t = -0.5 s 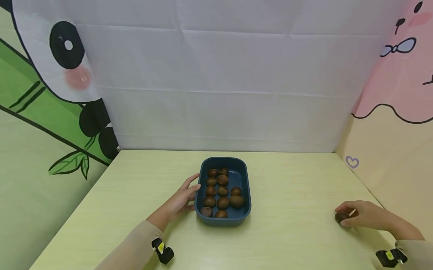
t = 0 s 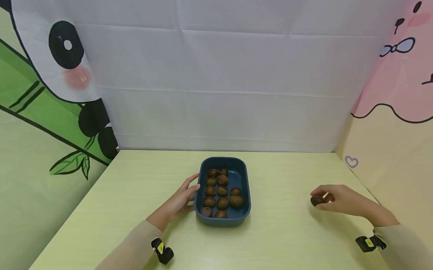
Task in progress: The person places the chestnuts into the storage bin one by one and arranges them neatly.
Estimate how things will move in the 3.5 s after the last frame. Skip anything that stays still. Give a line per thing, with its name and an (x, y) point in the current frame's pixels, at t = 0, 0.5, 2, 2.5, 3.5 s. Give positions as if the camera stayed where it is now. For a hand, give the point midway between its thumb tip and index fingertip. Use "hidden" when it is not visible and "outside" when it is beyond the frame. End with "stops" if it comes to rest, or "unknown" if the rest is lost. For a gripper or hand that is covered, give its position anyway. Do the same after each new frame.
dark brown chestnut: (317, 200) (277, 192) (232, 212) (233, 213) (236, 214)
right hand: (305, 201) (266, 193) (227, 214) (227, 214) (233, 197)

